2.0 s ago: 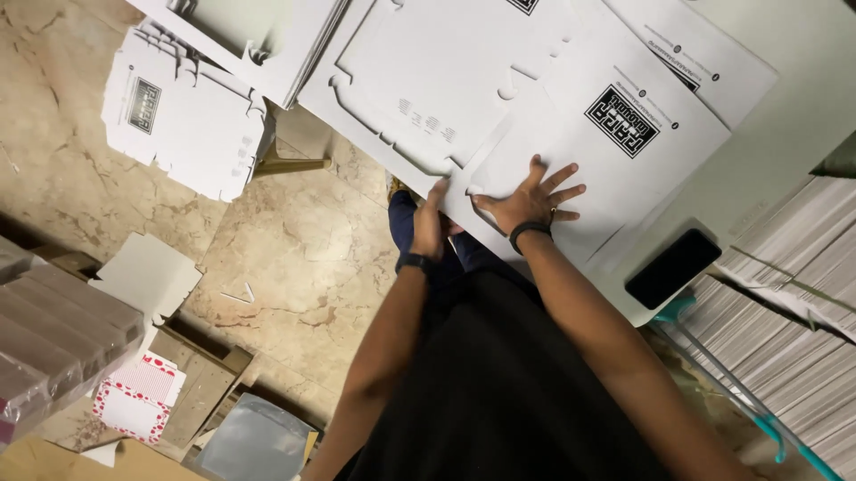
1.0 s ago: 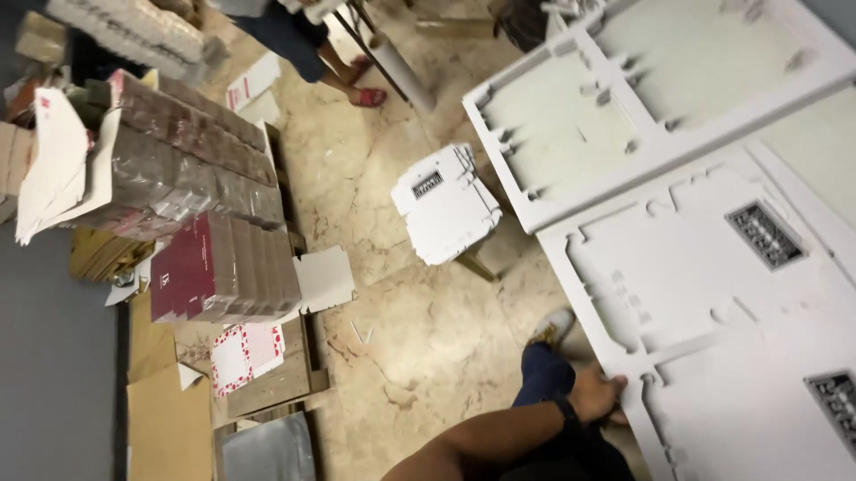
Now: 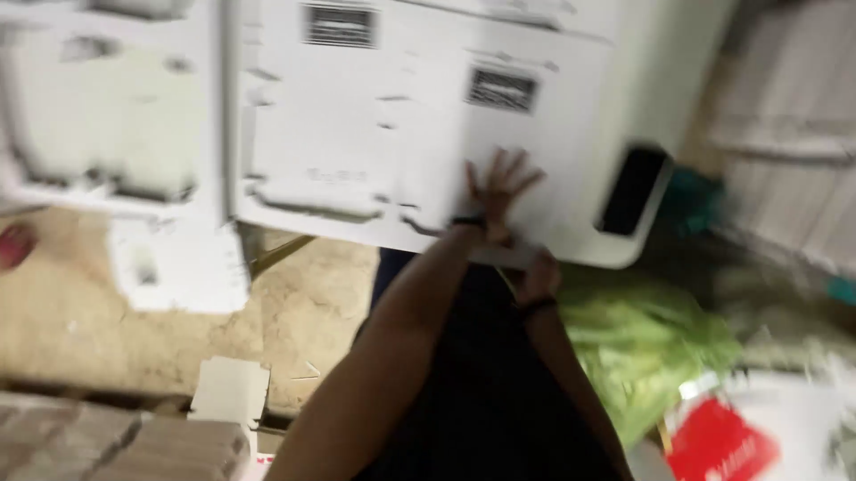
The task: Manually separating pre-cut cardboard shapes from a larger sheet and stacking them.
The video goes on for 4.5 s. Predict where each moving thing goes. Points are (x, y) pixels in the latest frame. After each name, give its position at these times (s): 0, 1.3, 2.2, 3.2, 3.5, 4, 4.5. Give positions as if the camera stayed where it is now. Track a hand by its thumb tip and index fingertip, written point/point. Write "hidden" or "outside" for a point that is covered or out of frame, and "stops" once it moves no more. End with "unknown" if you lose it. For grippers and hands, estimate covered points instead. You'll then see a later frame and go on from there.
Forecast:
left hand: (513, 226)/(534, 170) (513, 224)/(545, 168) (544, 191)/(552, 101) (547, 193)/(551, 104) (565, 113)/(543, 36) (561, 107)/(532, 29) (563, 100)/(535, 33)
right hand: (514, 263)/(529, 259) (551, 205)/(542, 231) (558, 159)/(568, 168) (580, 146)/(575, 162) (590, 101)/(585, 119) (581, 95)/(586, 99) (569, 72)/(581, 82)

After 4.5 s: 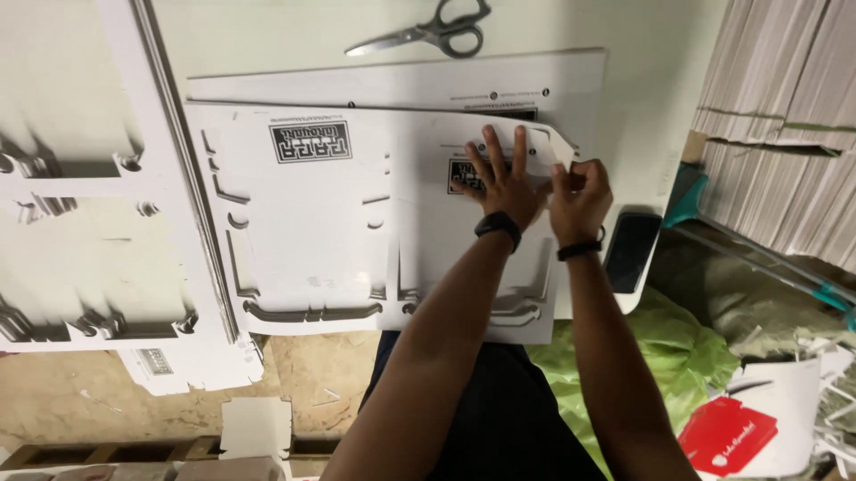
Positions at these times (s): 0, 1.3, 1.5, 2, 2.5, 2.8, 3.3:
left hand: (554, 185)/(519, 127) (547, 223)/(527, 158) (551, 223)/(528, 157) (558, 232)/(530, 159) (560, 236)/(523, 158) (556, 238)/(523, 160) (549, 238)/(525, 163)
right hand: (559, 167)/(572, 176) (568, 182)/(551, 187) (587, 179)/(561, 177) (562, 231)/(567, 216) (561, 235)/(562, 236) (558, 235)/(559, 231) (544, 226)/(556, 240)

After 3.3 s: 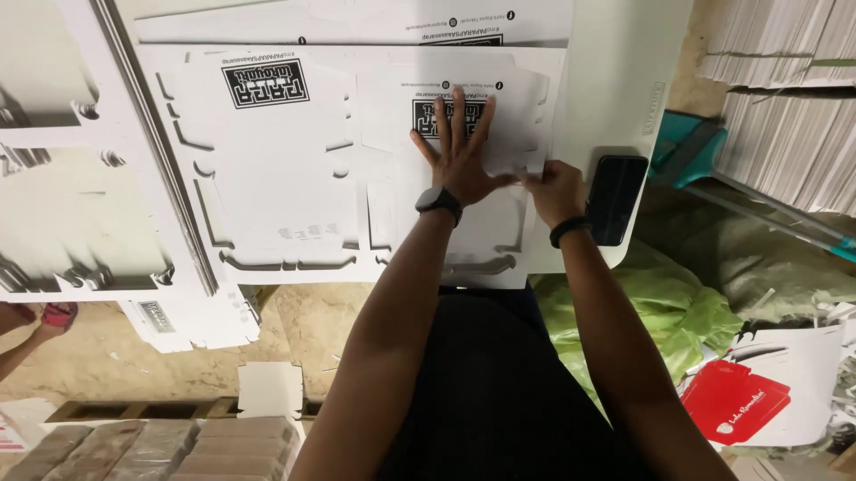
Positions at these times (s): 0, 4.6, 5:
white die-cut cardboard sheet frame: (358, 167) (371, 145) (349, 170)
left hand: (522, 183)/(490, 99) (458, 68)/(455, 11) (390, 81)/(372, 40)
right hand: (515, 170)/(529, 185) (475, 177)/(474, 165) (516, 182)/(524, 193)

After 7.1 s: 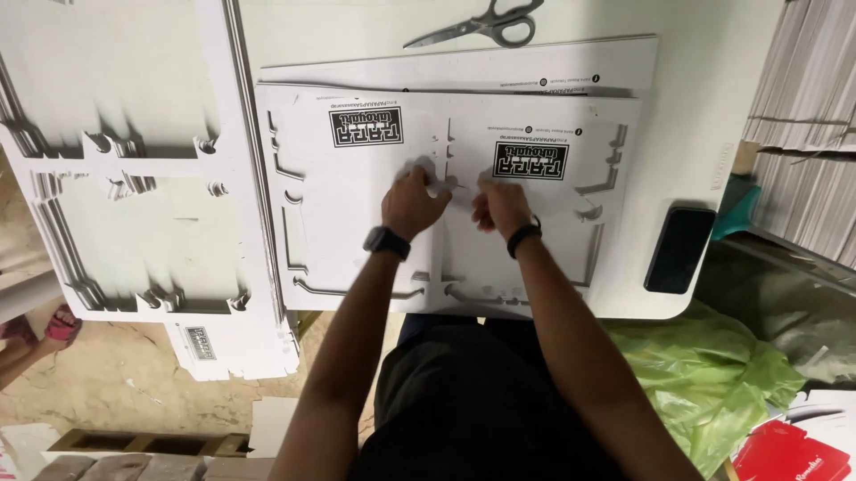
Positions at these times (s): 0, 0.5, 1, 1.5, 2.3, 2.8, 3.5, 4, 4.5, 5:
left hand: (452, 191)/(431, 184) (447, 191)/(439, 195) (443, 193)/(441, 189) (447, 203)/(428, 201) (450, 200)/(433, 188) (443, 202)/(437, 214) (440, 201)/(442, 220) (452, 199)/(442, 219) (440, 200)/(430, 212) (445, 196)/(438, 203)
right hand: (478, 184)/(472, 206) (461, 200)/(470, 221) (451, 204)/(469, 226) (453, 226)/(472, 241) (468, 201)/(472, 222) (453, 204)/(470, 224) (457, 203)/(468, 219) (457, 203)/(466, 221) (452, 201)/(464, 222) (470, 221)/(478, 233)

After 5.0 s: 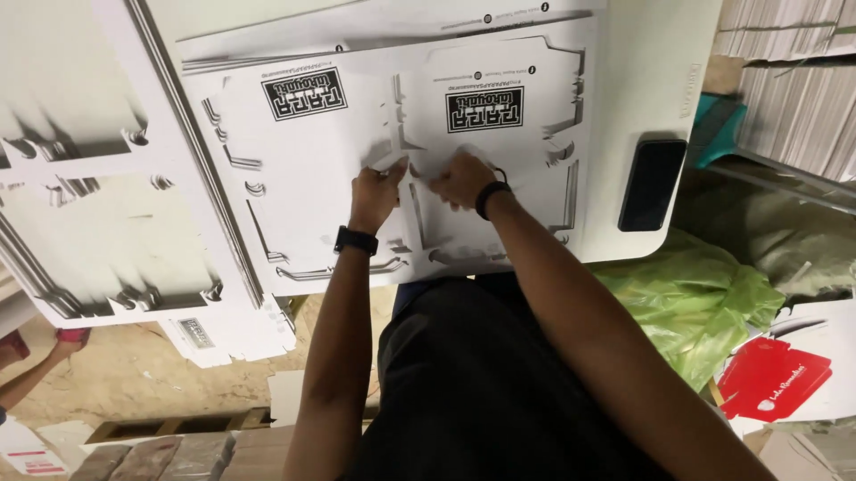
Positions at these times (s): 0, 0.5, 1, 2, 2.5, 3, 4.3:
left hand: (404, 164)/(400, 172) (418, 177)/(421, 200) (432, 170)/(428, 197) (255, 182)/(250, 147) (273, 171)/(251, 143) (273, 173)/(245, 140) (272, 195)/(256, 162)
right hand: (431, 188)/(440, 200) (424, 198)/(441, 202) (441, 204)/(450, 211) (577, 167)/(585, 122) (574, 163)/(587, 123) (568, 173)/(576, 130) (599, 145)/(598, 107)

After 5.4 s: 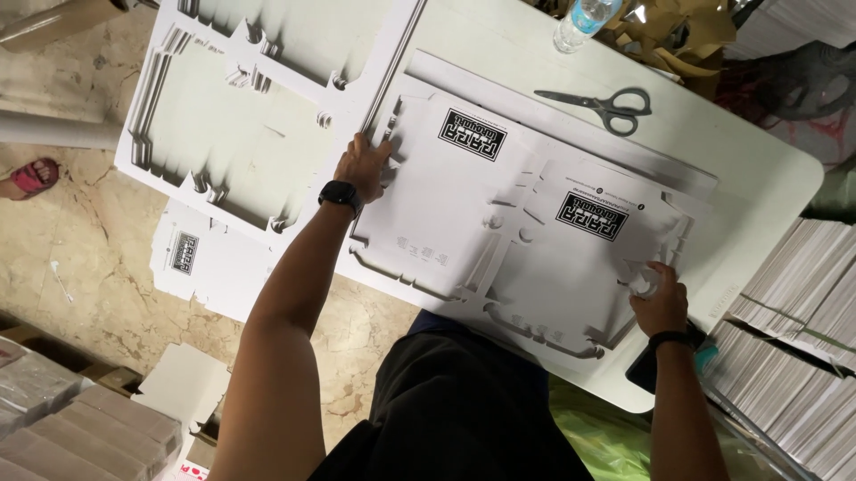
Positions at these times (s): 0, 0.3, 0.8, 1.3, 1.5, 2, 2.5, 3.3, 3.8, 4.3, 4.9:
white die-cut cardboard sheet frame: (511, 224) (513, 224) (511, 226) (511, 224) (511, 224) (513, 223) (516, 221) (565, 265) (525, 253) (397, 314) (157, 180)
left hand: (379, 191)/(383, 158) (375, 194)/(387, 157) (372, 184)/(388, 151) (372, 181)/(387, 153) (373, 182)/(386, 161) (374, 181)/(386, 152) (369, 173)/(379, 148) (352, 209)/(375, 171) (355, 221)/(369, 207) (81, 464)/(33, 435) (13, 371)/outside
right hand: (634, 298)/(650, 268) (638, 296)/(651, 265) (635, 293)/(648, 264) (640, 296)/(649, 262) (640, 297)/(646, 263) (629, 302)/(645, 274) (645, 297)/(659, 267) (717, 324)/(737, 282) (678, 305)/(691, 267) (690, 196)/(724, 124) outside

